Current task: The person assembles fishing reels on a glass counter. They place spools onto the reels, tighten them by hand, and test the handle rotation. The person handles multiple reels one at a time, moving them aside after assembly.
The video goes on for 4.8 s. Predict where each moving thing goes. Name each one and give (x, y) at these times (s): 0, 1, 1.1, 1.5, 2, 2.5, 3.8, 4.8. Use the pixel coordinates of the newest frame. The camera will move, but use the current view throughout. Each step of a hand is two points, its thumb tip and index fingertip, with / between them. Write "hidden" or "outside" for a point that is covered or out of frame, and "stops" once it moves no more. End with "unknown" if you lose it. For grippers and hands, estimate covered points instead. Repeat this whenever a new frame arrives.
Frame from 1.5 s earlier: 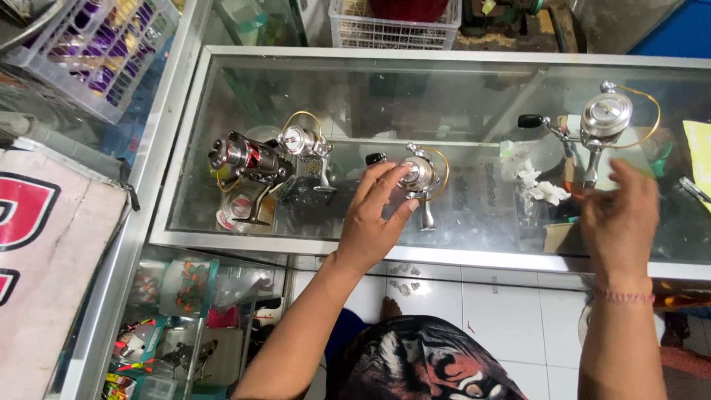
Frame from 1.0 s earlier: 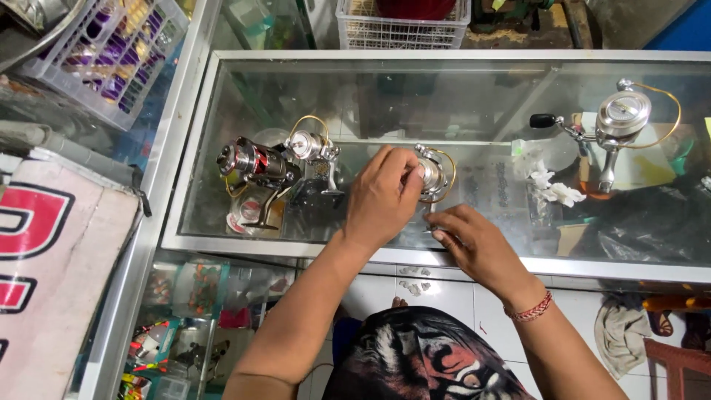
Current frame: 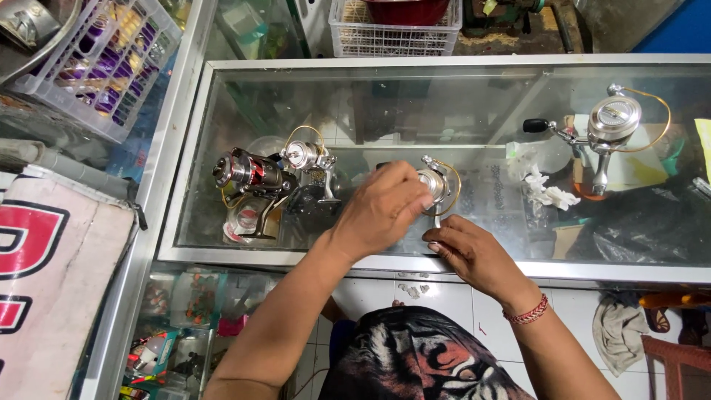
left hand: (426, 197)/(423, 200) (421, 187)/(415, 191) (425, 186)/(416, 192) (403, 184)/(428, 180) (415, 185)/(425, 184) (418, 188)/(426, 186) (423, 198)/(428, 193) (433, 199)/(435, 195)

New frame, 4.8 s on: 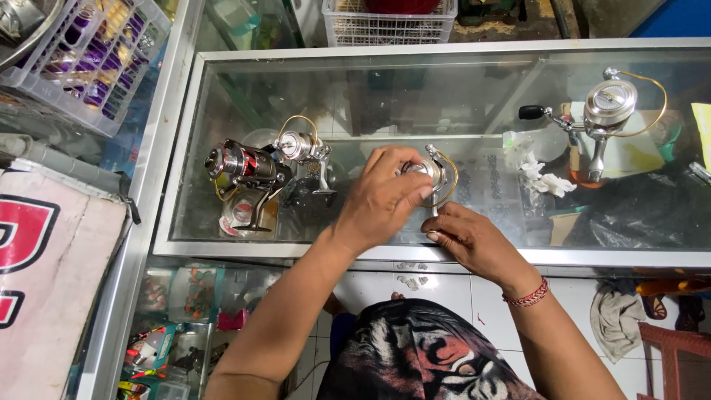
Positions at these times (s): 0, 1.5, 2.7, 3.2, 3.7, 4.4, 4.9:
small round drag knob: (417, 173) (417, 174) hidden (421, 176) (420, 174) (419, 173) (443, 216)
left hand: (427, 188)/(430, 184) (416, 183)/(422, 175) (422, 172)/(409, 177) (420, 185)/(423, 165) (423, 184)/(421, 166) (415, 176)/(412, 175) (435, 218)/(440, 215)

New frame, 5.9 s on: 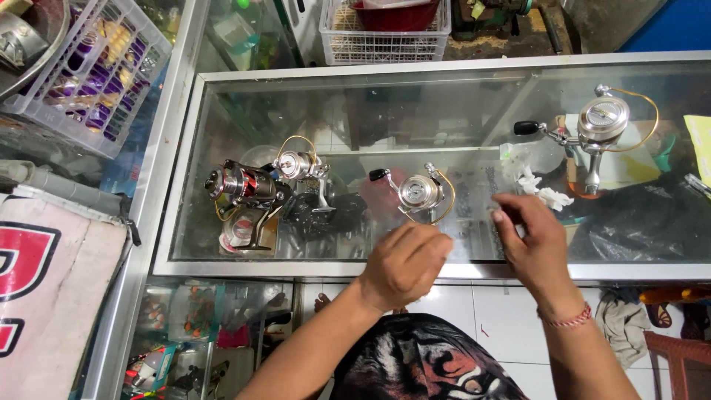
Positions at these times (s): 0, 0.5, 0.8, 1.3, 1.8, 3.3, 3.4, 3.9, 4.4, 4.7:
small round drag knob: (472, 229) (480, 209) stops
silver and gold reel spool: (418, 192) (418, 192) (421, 198) (422, 195) (396, 217) (382, 227) (382, 226) (388, 230) (401, 224) (397, 225)
piece of white tissue: (553, 199) (553, 199) (553, 199) (553, 199) (553, 199) (553, 199) (553, 199) (547, 200) (540, 201) (529, 209)
left hand: (447, 250)/(451, 247) (399, 217)/(397, 207) (418, 212)/(410, 194) (429, 203)/(422, 171) (386, 214)/(384, 183) (365, 221)/(380, 200) (364, 220)/(381, 199) (364, 222)/(394, 201) (376, 218)/(402, 200) (376, 219)/(396, 204)
right hand: (494, 212)/(494, 196) (463, 237)/(461, 218) (433, 255)/(425, 241) (431, 251)/(422, 242) (437, 242)/(428, 227) (419, 183)/(421, 177) (419, 183)/(422, 179) (497, 189)/(503, 172) (547, 217)/(549, 195) (538, 225)/(530, 195)

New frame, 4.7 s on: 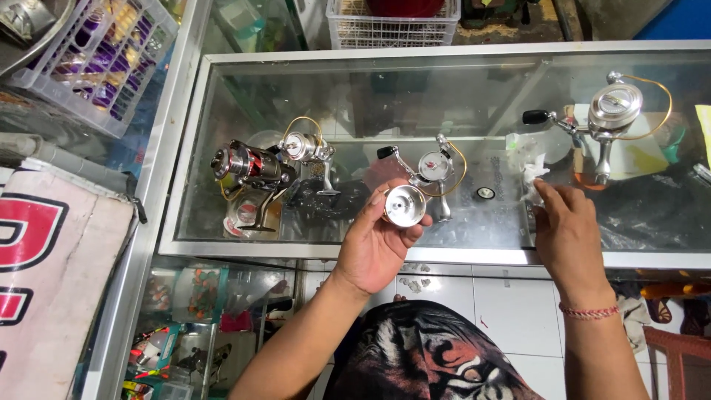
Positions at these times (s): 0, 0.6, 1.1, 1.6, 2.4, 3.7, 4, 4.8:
silver and gold reel spool: (404, 206) (401, 214) (406, 214) (407, 220) (411, 225) (411, 223) (400, 233) (400, 245)
piece of white tissue: (535, 197) (550, 187) (571, 194) (533, 201) (477, 260) (451, 249) (456, 239) (453, 244)
left hand: (383, 200)/(403, 185) (383, 204)/(405, 185) (387, 204)/(408, 187) (387, 210)/(410, 186) (391, 217)/(412, 191) (380, 204)/(406, 202) (385, 202)/(407, 217) (388, 205)/(403, 223)
right hand: (544, 213)/(538, 182) (555, 193)/(554, 197) (570, 189)/(569, 180) (531, 195)/(525, 190) (472, 259)/(465, 249) (459, 252)/(465, 236) (470, 242)/(472, 237) (465, 236)/(450, 235)

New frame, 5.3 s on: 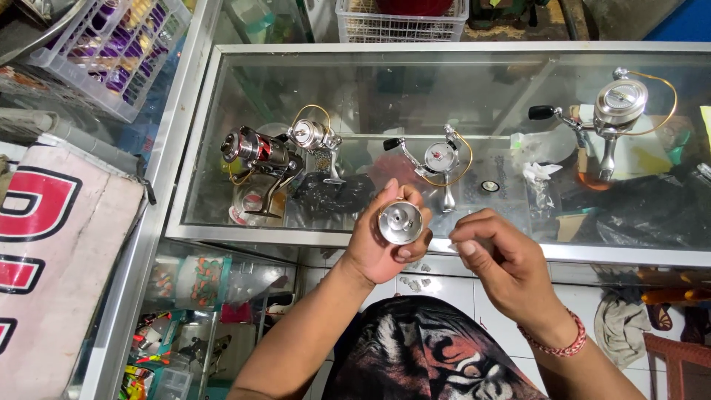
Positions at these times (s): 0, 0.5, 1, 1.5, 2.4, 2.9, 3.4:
silver and gold reel spool: (400, 222) (410, 224) (424, 220) (424, 214) (427, 227) (430, 220) (383, 189)
piece of white tissue: (456, 234) (457, 244) (458, 238) (459, 233) hidden hidden (517, 188)
left hand: (392, 182)/(410, 207) (391, 183)/(414, 205) (413, 191)/(415, 208) (443, 220)/(436, 191) (447, 228)/(439, 212) (444, 228)/(445, 215) (399, 203)/(392, 180)
right hand: (463, 240)/(454, 236) (450, 251)/(453, 238) (418, 249)/(421, 241) (448, 236)/(452, 222) (422, 241)/(413, 248) (421, 236)/(415, 243) (523, 195)/(525, 185)

